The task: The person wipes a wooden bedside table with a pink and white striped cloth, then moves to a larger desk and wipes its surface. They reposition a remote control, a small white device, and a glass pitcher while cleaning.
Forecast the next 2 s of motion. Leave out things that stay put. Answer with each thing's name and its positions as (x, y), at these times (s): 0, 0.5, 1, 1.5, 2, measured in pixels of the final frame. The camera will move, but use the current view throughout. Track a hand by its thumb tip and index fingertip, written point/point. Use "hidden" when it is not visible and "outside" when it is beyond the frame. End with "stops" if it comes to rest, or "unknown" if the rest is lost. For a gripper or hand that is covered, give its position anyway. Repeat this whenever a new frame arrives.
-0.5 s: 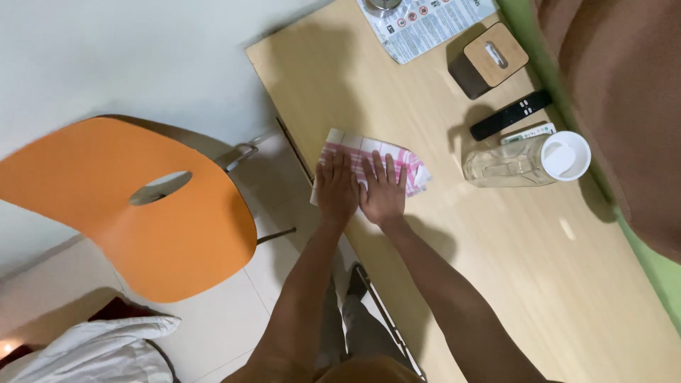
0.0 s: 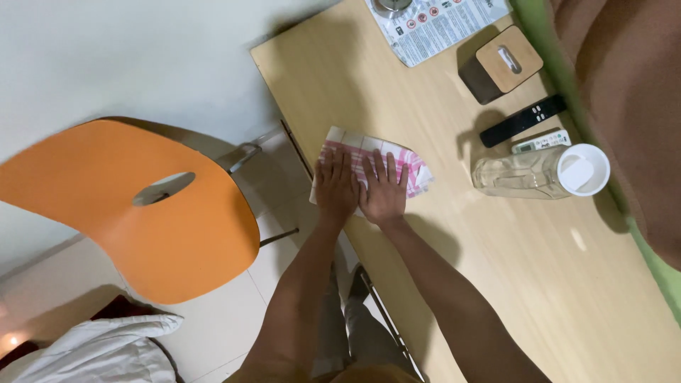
pink and white striped cloth: (370, 166) (355, 127) (351, 90) (344, 65) (342, 79)
left hand: (353, 173)/(346, 152) (338, 133)/(328, 110) (337, 100)/(329, 75) (332, 74)/(322, 47) (330, 83)/(323, 57)
right hand: (362, 185)/(367, 158) (347, 143)/(352, 114) (343, 101)/(349, 78) (338, 76)/(348, 45) (338, 84)/(349, 59)

